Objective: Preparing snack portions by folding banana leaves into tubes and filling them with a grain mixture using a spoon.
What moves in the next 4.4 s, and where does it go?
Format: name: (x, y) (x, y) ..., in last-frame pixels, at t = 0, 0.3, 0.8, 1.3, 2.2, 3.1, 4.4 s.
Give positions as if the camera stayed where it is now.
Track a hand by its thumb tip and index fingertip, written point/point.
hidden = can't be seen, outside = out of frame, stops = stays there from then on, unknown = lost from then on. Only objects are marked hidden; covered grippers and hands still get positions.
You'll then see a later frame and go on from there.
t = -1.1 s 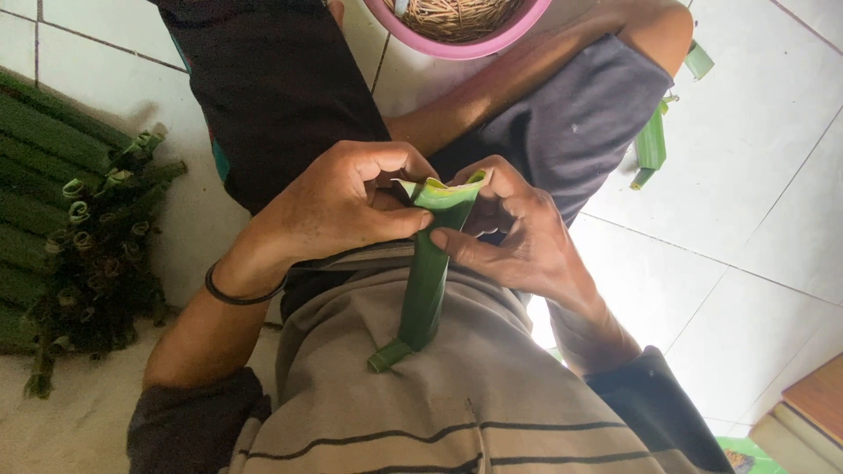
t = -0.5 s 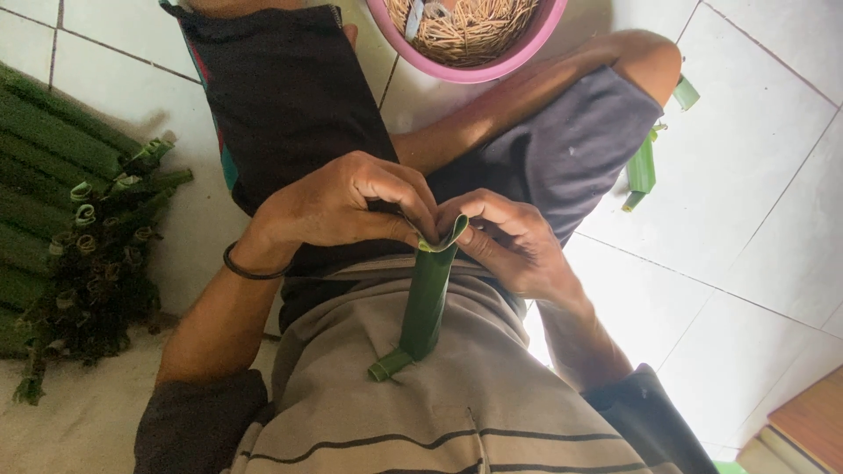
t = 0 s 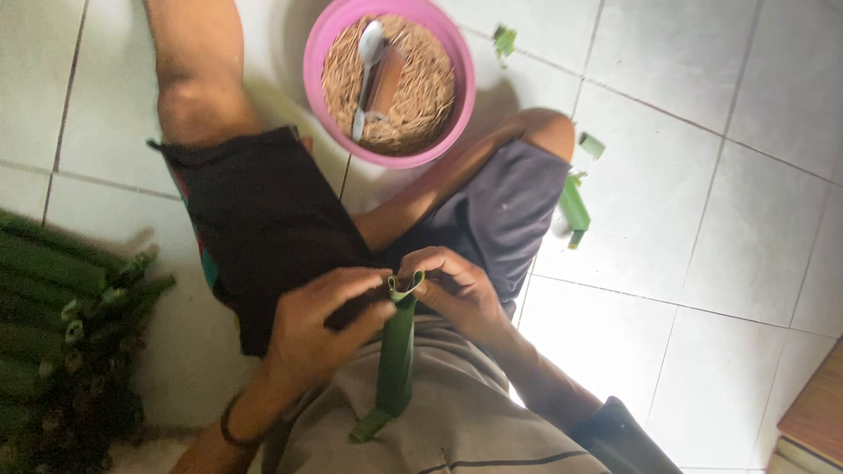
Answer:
rolled banana leaf tube: (396, 355) (396, 354) (392, 352) (392, 352) (375, 321) (377, 318) (388, 353)
metal spoon: (366, 76) (366, 76) (366, 76) (366, 76) (366, 76) (387, 90) (353, 101)
short brown cylinder: (385, 83) (385, 83) (385, 83) (385, 83) (385, 83) (403, 100) (376, 98)
left hand: (392, 308)/(386, 279) (394, 307)/(397, 294) (381, 309)/(387, 310) (371, 313)/(374, 309) (386, 303)/(376, 294) (382, 297)/(381, 288) (368, 299)/(368, 295)
right hand: (414, 283)/(408, 279) (409, 292)/(406, 279) (401, 304)/(397, 286) (389, 314)/(383, 288) (416, 125)/(425, 130) (422, 139)/(421, 110) (441, 304)/(442, 316)

